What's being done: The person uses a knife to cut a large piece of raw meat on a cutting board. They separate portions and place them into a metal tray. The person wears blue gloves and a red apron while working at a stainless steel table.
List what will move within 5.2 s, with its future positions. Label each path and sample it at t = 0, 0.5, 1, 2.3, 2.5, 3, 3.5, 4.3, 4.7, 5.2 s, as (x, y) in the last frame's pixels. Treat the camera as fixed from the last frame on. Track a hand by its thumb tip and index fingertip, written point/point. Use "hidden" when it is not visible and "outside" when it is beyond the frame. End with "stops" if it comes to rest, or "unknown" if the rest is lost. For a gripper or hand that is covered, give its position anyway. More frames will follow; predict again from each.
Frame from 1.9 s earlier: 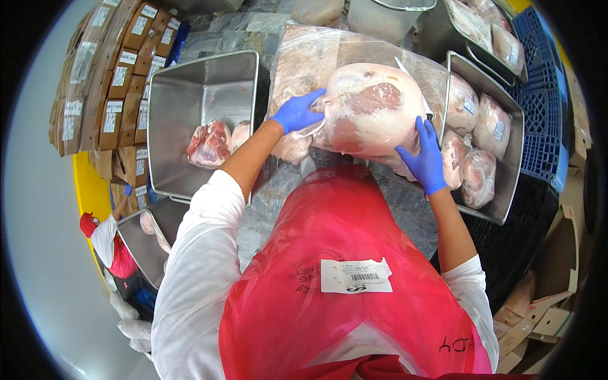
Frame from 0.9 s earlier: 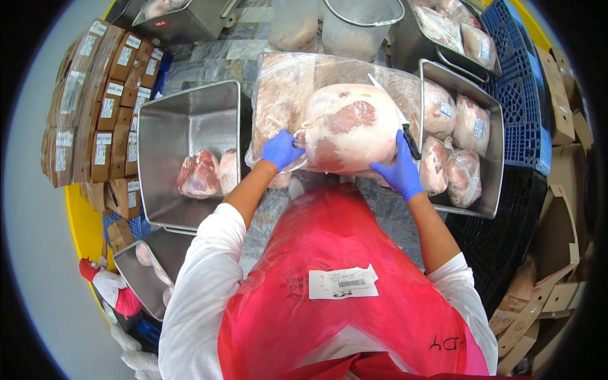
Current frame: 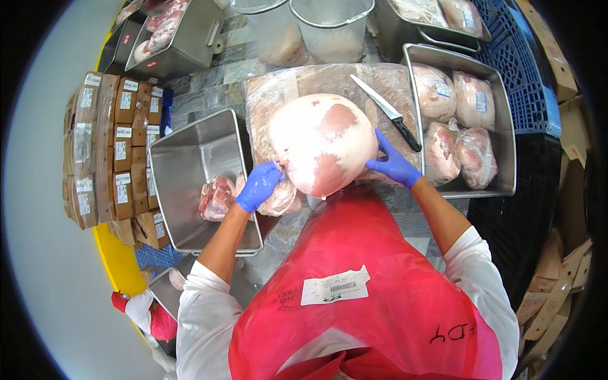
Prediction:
large piece of raw pork: (323, 143) (315, 117) (320, 116) (314, 152) (313, 152) (315, 151) (315, 148) (321, 150) (328, 151) (329, 150)
clear plastic meat wrapper: (278, 195) (300, 150) (299, 141) (319, 115) (321, 118) (322, 108) (327, 109) (339, 118) (345, 125) (342, 124)
left hand: (281, 168)/(287, 171) (291, 114)/(296, 119) (301, 94)/(307, 98) (321, 139)/(309, 96) (325, 144)/(304, 104) (320, 122)/(306, 99) (332, 132)/(310, 99) (341, 135)/(328, 103) (340, 130)/(331, 104) (339, 126)/(330, 102)
right hand: (367, 162)/(374, 133) (329, 130)/(331, 91) (325, 102)/(329, 70) (333, 106)/(330, 108) (333, 103)/(328, 111) (344, 94)/(337, 104) (352, 97)/(341, 107) (356, 108)/(350, 116) (355, 122)/(356, 128) (352, 123)/(359, 126)

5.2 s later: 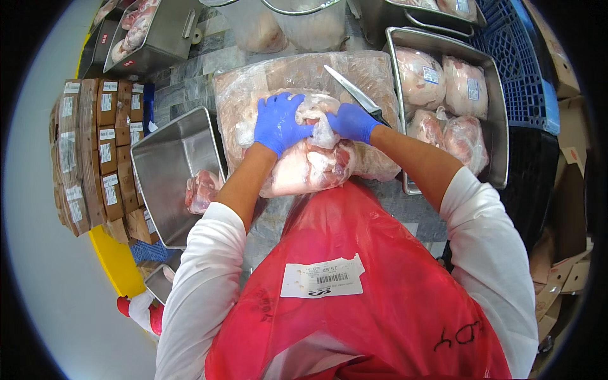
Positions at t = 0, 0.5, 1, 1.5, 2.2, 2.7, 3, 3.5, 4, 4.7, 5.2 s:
large piece of raw pork: (302, 147) (311, 149) (312, 141) (302, 114) (299, 100) (301, 104) (310, 109) (309, 110) (318, 103) (318, 104) (325, 104)
black-handled knife: (364, 100) (364, 100) (364, 100) (364, 100) (372, 105) (384, 112) (388, 127) (399, 166) (347, 187) (343, 187) (334, 188)
clear plastic meat wrapper: (316, 120) (317, 113) (270, 179) (271, 151) (261, 151) (240, 144) (264, 170) (262, 161) (264, 154) (254, 154) (239, 139)
left hand: (311, 122)/(301, 97) (300, 113)/(291, 96) (274, 199)/(256, 177) (270, 164)/(253, 151) (272, 116)/(269, 112) (251, 110)/(254, 109) (278, 143)/(278, 148) (273, 133)/(272, 131) (281, 123)/(283, 119) (269, 129)/(264, 125) (307, 102)/(281, 84)
right hand: (327, 118)/(335, 120) (333, 105)/(334, 116) (311, 173)/(311, 166) (291, 163)/(297, 158) (368, 126)/(381, 120) (383, 130)/(396, 122) (394, 152)/(403, 145) (419, 220)/(429, 210) (367, 227)/(379, 208) (363, 228)/(371, 208) (352, 225)/(364, 212)

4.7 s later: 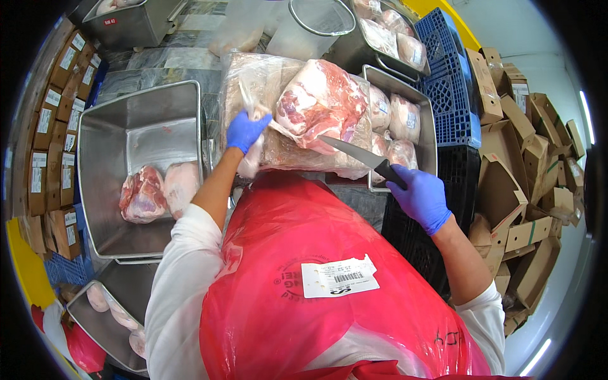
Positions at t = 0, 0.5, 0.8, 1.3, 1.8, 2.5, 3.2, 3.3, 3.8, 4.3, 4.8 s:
large piece of raw pork: (321, 104) (327, 106) (325, 103) (331, 98) (331, 99) (325, 109) (323, 116) (319, 117) (317, 114) (319, 110) (320, 109)
black-handled knife: (368, 159) (366, 157) (359, 146) (358, 131) (360, 150) (380, 148) (346, 154) (339, 157) (358, 159) (352, 152) (341, 154)
clear plastic meat wrapper: (251, 138) (240, 122) stops
left hand: (270, 117)/(257, 116) (316, 100)/(286, 82) (313, 104)/(284, 96) (318, 103)/(290, 101) (320, 100)/(291, 104) (334, 87)/(319, 63) (337, 85)/(321, 69) (336, 84)/(319, 68) (280, 138)/(270, 131) (287, 136)/(284, 140) (292, 135)/(289, 139)
right hand: (392, 185)/(395, 170) (388, 180)/(395, 170) (385, 165)/(388, 154) (389, 142)/(389, 131) (388, 168)/(385, 151) (412, 168)/(410, 154) (378, 169)/(372, 148) (368, 173)/(365, 153) (388, 183)/(388, 167) (387, 174)/(381, 154) (372, 183)/(362, 167)

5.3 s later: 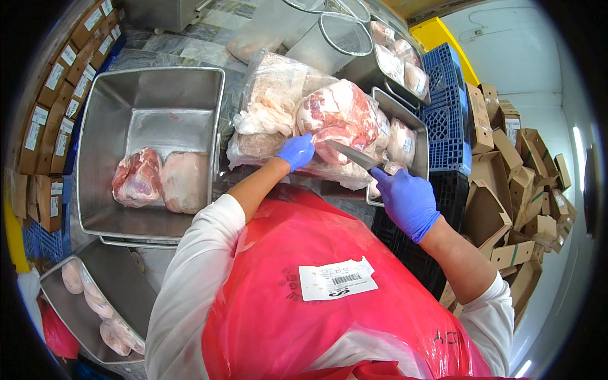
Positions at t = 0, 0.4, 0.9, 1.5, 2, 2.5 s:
large piece of raw pork: (337, 119) (334, 113) (322, 104) stops
black-handled knife: (360, 159) (361, 156) (345, 167) (340, 168) (364, 187) (365, 199)
left hand: (311, 142)/(307, 142) (314, 147)/(311, 148) (305, 150)/(300, 150) (295, 142)/(290, 132) (307, 142)/(342, 115) (312, 129)/(347, 126)
right hand: (386, 185)/(379, 173) (381, 180)/(374, 165) (361, 192)/(359, 178) (356, 194)/(359, 178) (367, 216)/(376, 203) (365, 226)/(373, 216)

